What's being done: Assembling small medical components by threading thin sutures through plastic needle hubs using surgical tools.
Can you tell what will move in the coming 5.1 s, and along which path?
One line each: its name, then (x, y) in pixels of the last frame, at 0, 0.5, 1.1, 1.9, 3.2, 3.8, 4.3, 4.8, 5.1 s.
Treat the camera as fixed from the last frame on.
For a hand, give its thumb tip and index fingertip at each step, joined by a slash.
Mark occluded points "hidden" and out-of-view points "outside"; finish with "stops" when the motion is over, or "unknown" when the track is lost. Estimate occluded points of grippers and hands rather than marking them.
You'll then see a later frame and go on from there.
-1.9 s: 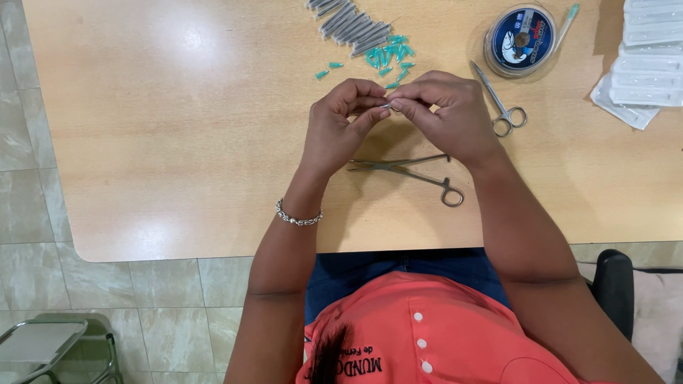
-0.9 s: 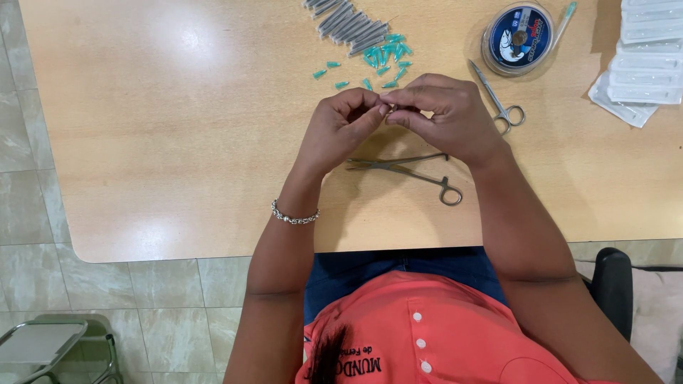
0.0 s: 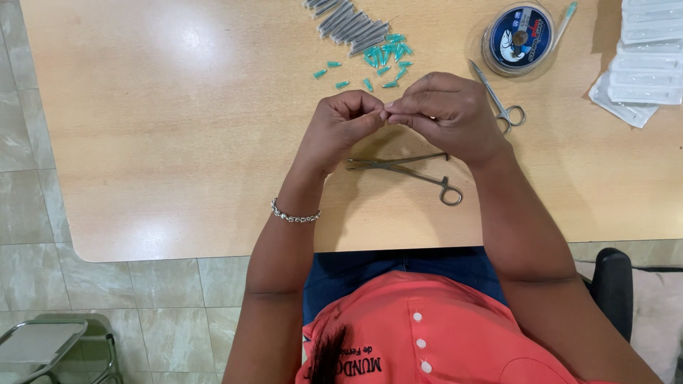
needle with green hub: hidden hidden hidden hidden hidden (380, 107) (398, 151) (414, 192) (413, 174)
clear plastic needle cap: hidden hidden hidden hidden hidden (375, 111) (391, 154) (406, 197) (396, 174)
clear cap holding a threaded needle: (385, 111) (386, 105) (381, 103) (377, 93) hidden hidden hidden hidden hidden
left hand: (386, 115)/(386, 115) (384, 106)/(387, 107) (375, 108)/(390, 91) (374, 100)/(373, 82) (440, 2)/outside (379, 119)/(379, 114) (382, 196)/(375, 200) (379, 196)/(389, 196) (334, 139)/(337, 135)
right hand: (385, 112)/(388, 108) (388, 102)/(388, 101) (384, 105)/(393, 91) (378, 99)/(382, 90) (435, 59)/(431, 51) (387, 104)/(400, 113) (385, 186)/(406, 188) (431, 183)/(440, 190) (503, 104)/(500, 105)

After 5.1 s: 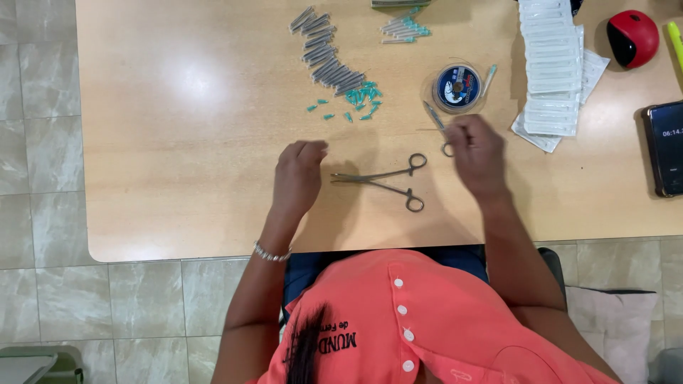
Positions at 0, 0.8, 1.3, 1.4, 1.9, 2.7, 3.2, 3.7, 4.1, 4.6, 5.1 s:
blue spool of fishing line: (458, 86) (454, 81) (427, 106) (416, 114) (410, 129) (492, 108) (467, 128) (458, 167) (442, 177) (451, 143) (453, 83)
needle with green hub: (385, 180) (383, 144) stops
clear plastic needle cap: (370, 178) (349, 134) (340, 132) stops
length of thin dark thread: hidden hidden hidden hidden hidden (358, 104) (302, 110) (216, 123) (334, 167) (270, 158) (289, 166)
left hand: (322, 153)/(325, 150) (342, 146)/(340, 135) (391, 163)/(359, 109) (404, 169)/(364, 103) (380, 138)/(391, 129) (261, 114)/(267, 112) (159, 98)/(169, 95) outside (91, 114)/(56, 103) (421, 118)/(426, 116) (404, 85)/(405, 83)
right hand: (446, 127)/(445, 128) (432, 97)/(467, 51) (449, 102)/(433, 71) (432, 120)/(425, 81) (391, 166)/(425, 86) (485, 112)/(513, 88) (454, 138)/(465, 120) (449, 159)/(443, 142) (431, 160)/(428, 163) (438, 122)/(437, 115) (443, 56)/(444, 57)

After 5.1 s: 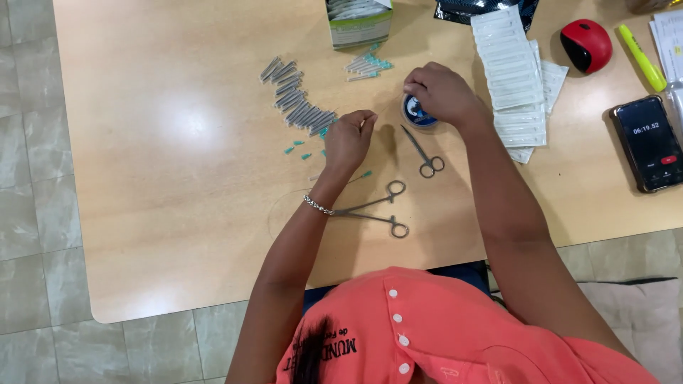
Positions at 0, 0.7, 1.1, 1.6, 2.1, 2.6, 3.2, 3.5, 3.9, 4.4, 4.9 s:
small steel scissors: (423, 154) (420, 154) (408, 154) (397, 122) (404, 152) (387, 163) stops
needle with green hub: (364, 175) (364, 175) (364, 175) (364, 175) (364, 175) (364, 175) (364, 175) (364, 175) (342, 159) (312, 138) (302, 138)
length of thin dark thread: (275, 208) (345, 240) (347, 238) (347, 240) (345, 246) (341, 252) (343, 252) (348, 250) (358, 237) (354, 216) (333, 224)
left hand: (374, 118)/(375, 116) (369, 117)/(369, 116) (365, 115)/(366, 114) (358, 116)/(359, 115) (349, 140)/(353, 139) (376, 177)/(377, 181) (381, 173)/(381, 177) (366, 165)/(361, 155) (360, 174)/(365, 163) (309, 143)/(311, 135) (299, 140)/(300, 133)
right hand: (407, 86)/(409, 86) (431, 171)/(436, 153) (404, 166)/(412, 163) (392, 129)/(393, 142) (414, 169)/(419, 162) (389, 167)/(390, 164) (384, 170)/(385, 162) (398, 162)/(397, 155) (439, 149)/(440, 146) (382, 135)/(384, 129) (338, 156)/(339, 157)

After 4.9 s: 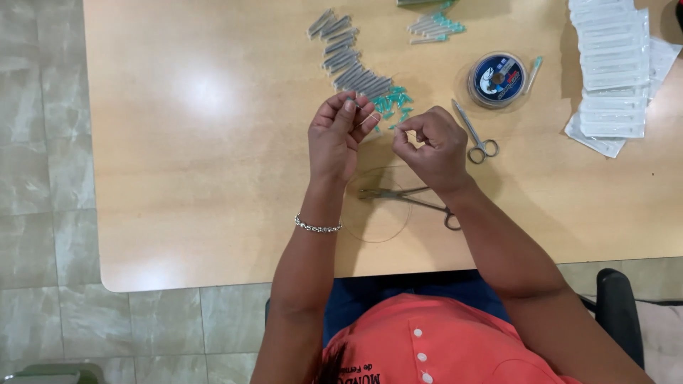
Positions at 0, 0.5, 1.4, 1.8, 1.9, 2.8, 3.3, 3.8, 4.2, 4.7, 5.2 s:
left hand: (350, 103)/(352, 95) (358, 104)/(357, 99) (359, 104)/(358, 100) (361, 105)/(360, 100) (361, 105)/(360, 100) (354, 104)/(353, 99) (353, 103)/(351, 100) (364, 106)/(361, 99) (346, 101)/(342, 95) (368, 108)/(363, 97) (405, 132)/(407, 127)
right hand: (399, 125)/(402, 125) (395, 123)/(398, 125) (397, 121)/(399, 121) (399, 120)/(401, 121) (398, 119)/(401, 121) (390, 125)/(401, 103) (396, 123)/(398, 123) (392, 125)/(399, 106) (394, 123)/(399, 121) (389, 127)/(403, 109) (404, 116)/(405, 112)

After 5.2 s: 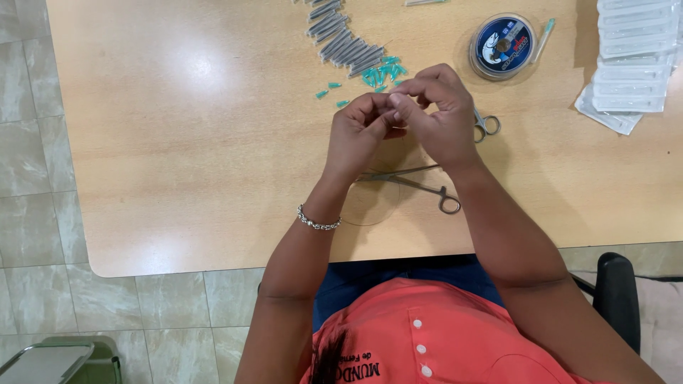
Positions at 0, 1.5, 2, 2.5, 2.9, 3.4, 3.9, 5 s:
length of thin dark thread: (376, 197) (436, 33) (441, 34) stops
right hand: (395, 95)/(397, 91) (408, 88)/(406, 85) (411, 86)/(411, 83) (407, 91)/(406, 91) (405, 93)/(402, 89) (408, 91)/(406, 93) (409, 88)/(406, 92) (413, 84)/(410, 87)

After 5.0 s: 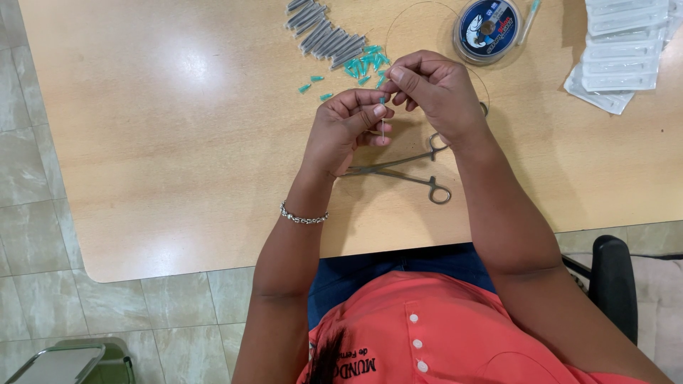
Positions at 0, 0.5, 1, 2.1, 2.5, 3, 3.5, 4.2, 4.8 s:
curved steel forceps: (395, 170) (395, 170) (395, 170) (409, 181) (431, 153) (391, 141) (394, 133) stops
needle with green hub: (382, 111) (384, 111) (378, 113) (350, 76) (341, 72) (379, 85) (388, 89) stops
length of thin dark thread: (424, 19) (424, 20) (419, 22) (406, 48) stops
left hand: (383, 110)/(386, 99) (384, 110)/(387, 100) (372, 100)/(376, 95) (340, 82)/(337, 77) (329, 77)/(326, 72) (362, 92)/(361, 86) (370, 95)/(371, 90) (377, 98)/(380, 97) (373, 100)/(377, 98)
right hand: (392, 72)/(390, 75) (395, 70)/(391, 73) (397, 73)/(383, 72) (461, 200)/(456, 178) (403, 223)/(424, 195) (373, 207)/(379, 191) (374, 193)/(389, 191) (380, 197)/(403, 194) (379, 192)/(398, 198)

